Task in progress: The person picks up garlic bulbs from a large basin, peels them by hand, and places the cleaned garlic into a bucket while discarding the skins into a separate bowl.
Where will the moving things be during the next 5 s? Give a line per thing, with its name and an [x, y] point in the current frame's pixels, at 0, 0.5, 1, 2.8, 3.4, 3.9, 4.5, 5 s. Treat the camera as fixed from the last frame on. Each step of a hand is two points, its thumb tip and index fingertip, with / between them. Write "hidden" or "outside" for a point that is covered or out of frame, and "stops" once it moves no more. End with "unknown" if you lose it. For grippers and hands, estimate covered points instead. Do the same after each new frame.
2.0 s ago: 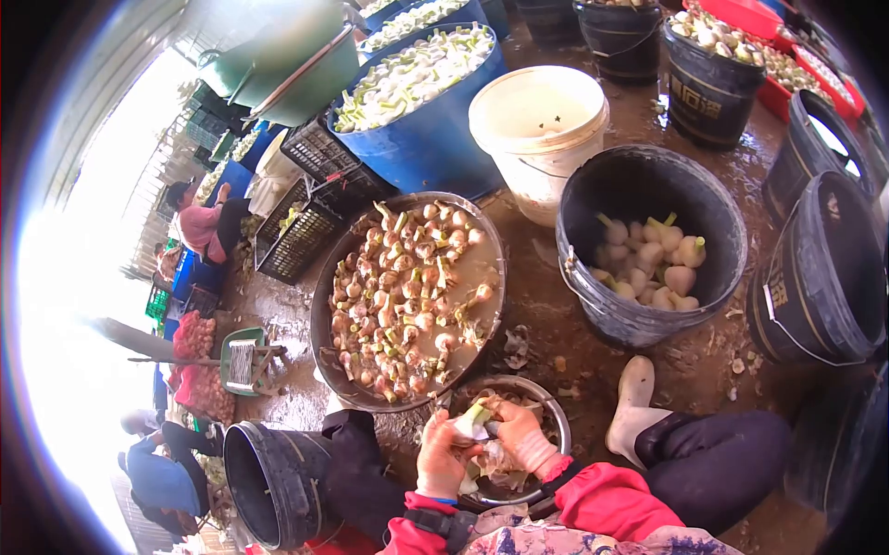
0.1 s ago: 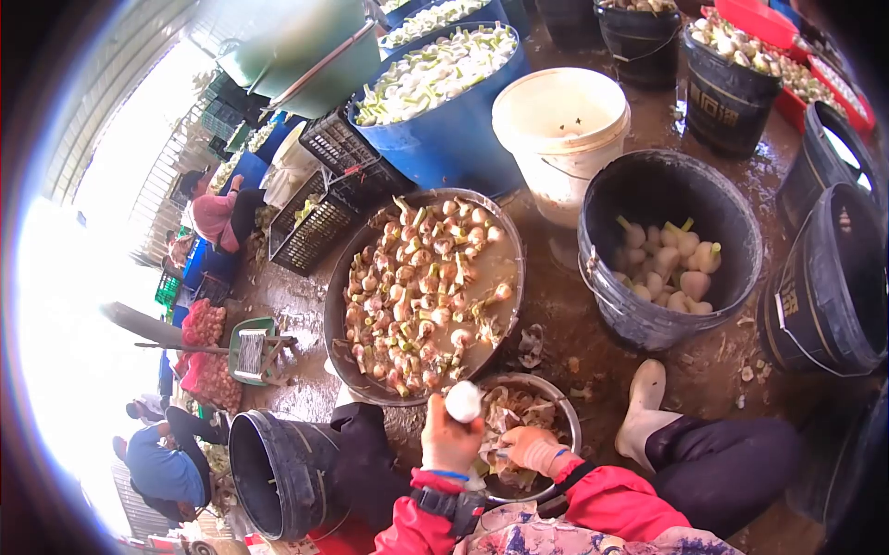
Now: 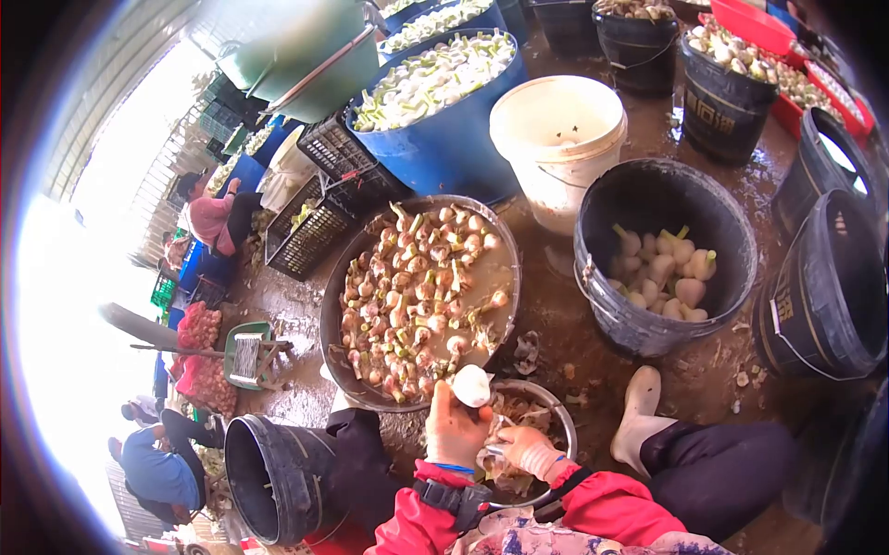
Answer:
small paring knife: [495, 448] [502, 411] [507, 418] [502, 434] [506, 439] [516, 455] [520, 436] hidden
garlic bulb: [472, 386] [477, 425] [496, 257] hidden hidden hidden hidden hidden
garlic bulb: hidden hidden hidden [490, 426] [495, 429] [502, 449] [459, 493] hidden
left hand: [443, 387]/[460, 383] [468, 433]/[468, 419] [492, 279]/[477, 249] [494, 445]/[475, 416] [490, 448]/[479, 425] [504, 459]/[491, 441] [440, 487]/[442, 469] [493, 457]/[485, 452]
right hand: [498, 449]/[495, 445] [499, 404]/[494, 389] [508, 426]/[500, 413] [493, 433]/[491, 432] [501, 435]/[498, 438] [518, 449]/[509, 439] [510, 434]/[509, 430] [498, 440]/[490, 429]

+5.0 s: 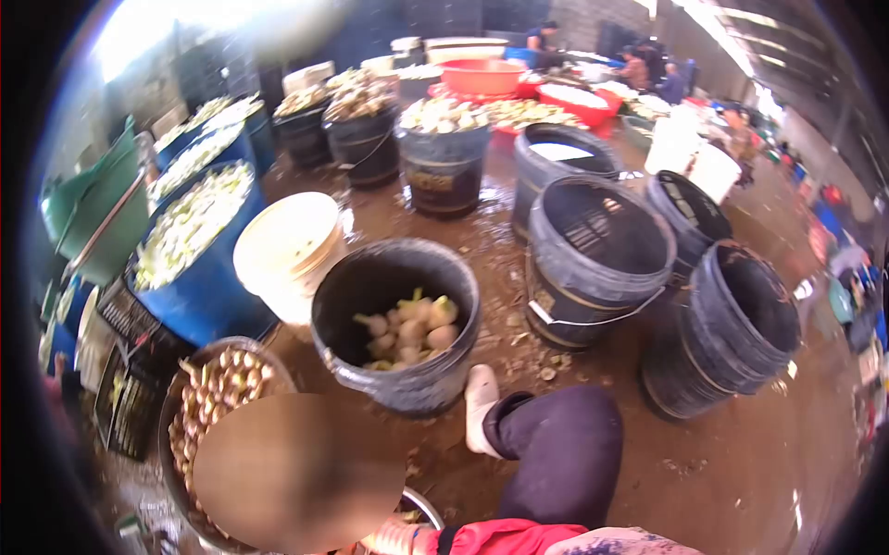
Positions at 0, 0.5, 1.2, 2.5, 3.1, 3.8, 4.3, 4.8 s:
small paring knife: hidden hidden [367, 532] [344, 517] [361, 521] [348, 548] [368, 513] [395, 523]
garlic bulb: hidden hidden hidden [330, 526] [353, 535] [324, 536] outside outside
left hand: [349, 543]/[340, 542] [301, 546]/[300, 538] [310, 508]/[306, 503] [356, 540]/[320, 522] [366, 542]/[340, 527] [276, 527]/[300, 521] outside/[309, 547] outside
right hand: [349, 530]/[337, 524] [360, 513]/[349, 509] [375, 534]/[357, 527] [342, 519]/[329, 508] [363, 521]/[347, 506] [357, 552]/[342, 545] [366, 511]/[363, 503] [390, 526]/[388, 516]

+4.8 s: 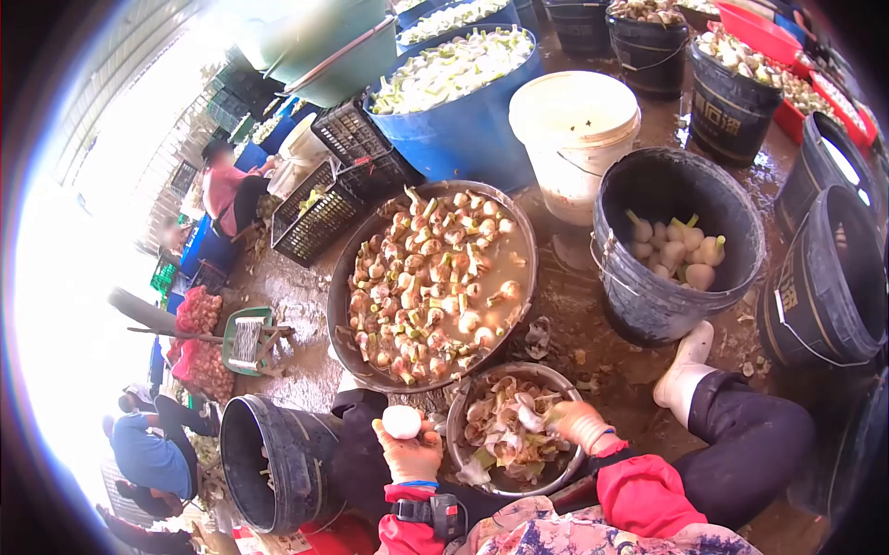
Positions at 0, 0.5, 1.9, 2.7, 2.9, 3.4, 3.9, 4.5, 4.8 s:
small paring knife: [550, 427] [506, 438] [524, 412] [502, 436] [511, 427] [521, 431] [559, 378] [511, 428] [516, 413]
garlic bulb: [401, 422] [569, 223] hidden hidden hidden hidden hidden hidden hidden
garlic bulb: hidden hidden [492, 414] [485, 412] [474, 420] [434, 425] [427, 416] [644, 211] [664, 256]
left hand: [374, 421]/[408, 411] [500, 238]/[531, 235] [491, 413]/[481, 389] [488, 401]/[472, 386] [456, 395]/[474, 401] [400, 410]/[429, 409] [411, 410]/[443, 413] [505, 255]/[516, 255] [504, 329]/[502, 317]
right hand: [545, 428]/[547, 418] [512, 441]/[506, 432] [517, 408]/[513, 390] [497, 433]/[494, 426] [509, 429]/[501, 420] [524, 431]/[513, 412] [552, 374]/[546, 361] [516, 430]/[502, 423] [519, 424]/[509, 414]

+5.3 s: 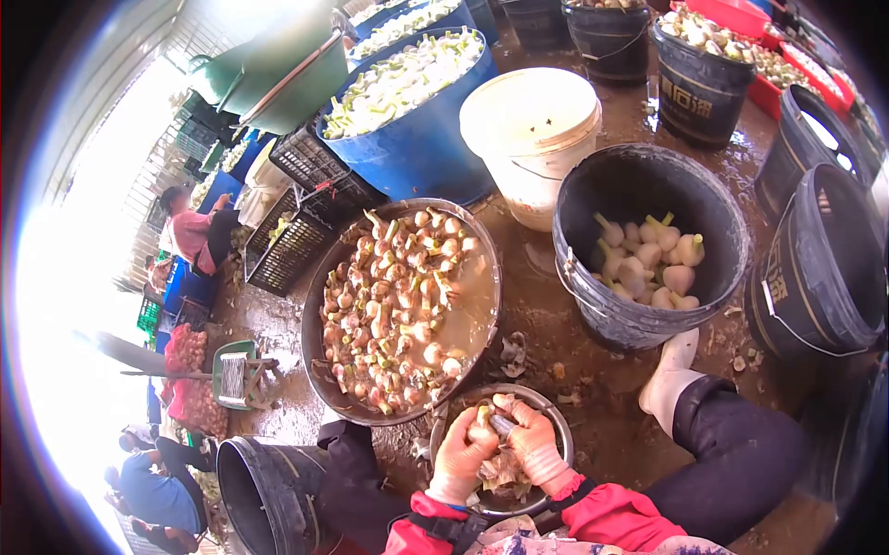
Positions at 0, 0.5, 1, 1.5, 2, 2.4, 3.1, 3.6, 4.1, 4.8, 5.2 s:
small paring knife: [501, 425] [503, 437] [478, 460] [474, 469] [489, 451] [485, 449] [501, 433] [530, 415] [499, 452] [482, 435] [500, 443]
garlic bulb: [482, 429] [486, 445] [457, 447] [457, 447] [440, 466] [455, 460] [462, 456] [399, 450] hidden hidden hidden
garlic bulb: hidden hidden hidden hidden hidden hidden hidden hidden hidden [456, 434] [483, 453]
left hand: [491, 435]/[479, 411] [496, 449]/[476, 421] [426, 425]/[443, 415] [463, 439]/[448, 420] [434, 453]/[437, 454] [428, 444]/[448, 447] [436, 447]/[454, 446] [368, 459]/[389, 451] [372, 391]/[374, 386] [468, 450]/[469, 419] [493, 464]/[475, 433]
right hand: [494, 421]/[493, 401] [498, 433]/[491, 412] [477, 459]/[474, 451] [470, 468]/[468, 459] [493, 452]/[485, 428] [476, 446]/[471, 422] [497, 430]/[491, 418] [529, 407]/[529, 398] [495, 454]/[495, 446] [482, 429]/[477, 407] [495, 439]/[489, 417]

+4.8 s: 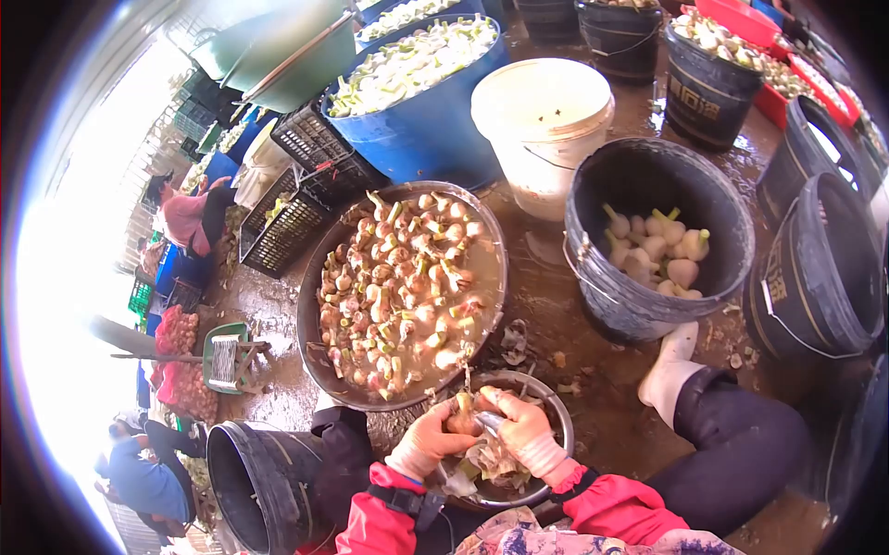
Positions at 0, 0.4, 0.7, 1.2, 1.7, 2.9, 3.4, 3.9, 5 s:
small paring knife: [489, 422] [506, 430] [492, 431] [497, 432] [485, 443] [494, 440] [501, 423] [480, 446] [497, 421]
garlic bulb: [463, 420] [489, 440] [475, 435] [471, 435] [465, 437] [441, 467] [489, 453] [457, 450] hidden
left hand: [475, 437]/[475, 405] [500, 452]/[482, 420] [474, 444]/[468, 421] [450, 434]/[452, 408] [437, 420]/[457, 415] [432, 458]/[433, 448] [476, 450]/[477, 445] [450, 449]/[444, 426] [447, 283]/[446, 285]
right hand: [489, 415]/[484, 393] [501, 426]/[495, 403] [488, 427]/[488, 398] [490, 426]/[485, 402] [478, 442]/[476, 430] [494, 435]/[491, 431] [503, 420]/[497, 418] [474, 447]/[464, 425] [502, 416]/[494, 401]

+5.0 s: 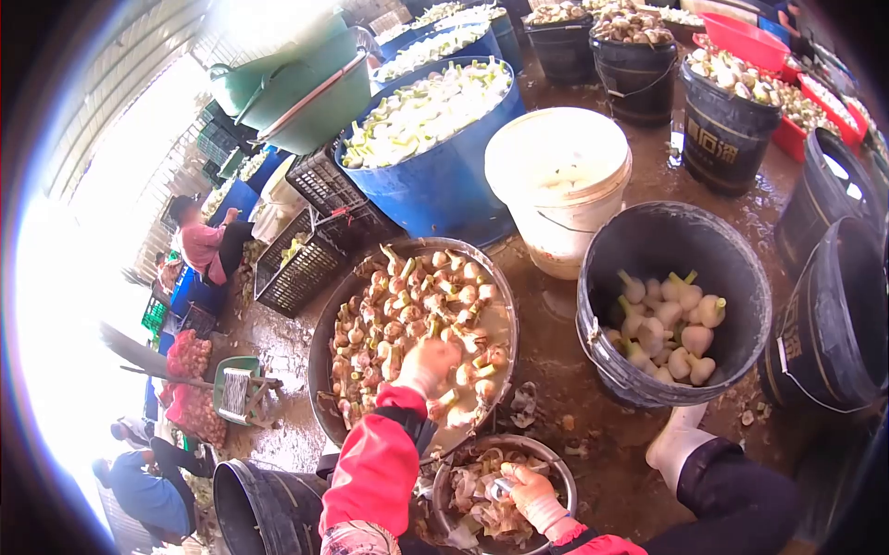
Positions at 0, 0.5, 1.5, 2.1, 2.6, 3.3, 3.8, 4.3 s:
small paring knife: [500, 487] [503, 473] [501, 499] [489, 518] [472, 531] [507, 498] [481, 510] [494, 503]
garlic bulb: hidden [451, 446] [470, 499] [463, 500] [460, 495] [451, 535] [452, 513] [429, 506]
left hand: [455, 354]/[454, 354] [443, 439]/[454, 429] [443, 504]/[453, 477] [431, 457]/[462, 465] [476, 504]/[448, 472] [442, 545]/[444, 508] [434, 502]/[452, 495] [426, 518]/[430, 496]
right hand: [505, 482]/[498, 467] [504, 470]/[499, 451] [494, 498]/[483, 477] [478, 522]/[472, 511] [468, 534]/[464, 525] [500, 494]/[505, 471] [473, 506]/[467, 486] [491, 508]/[488, 491]

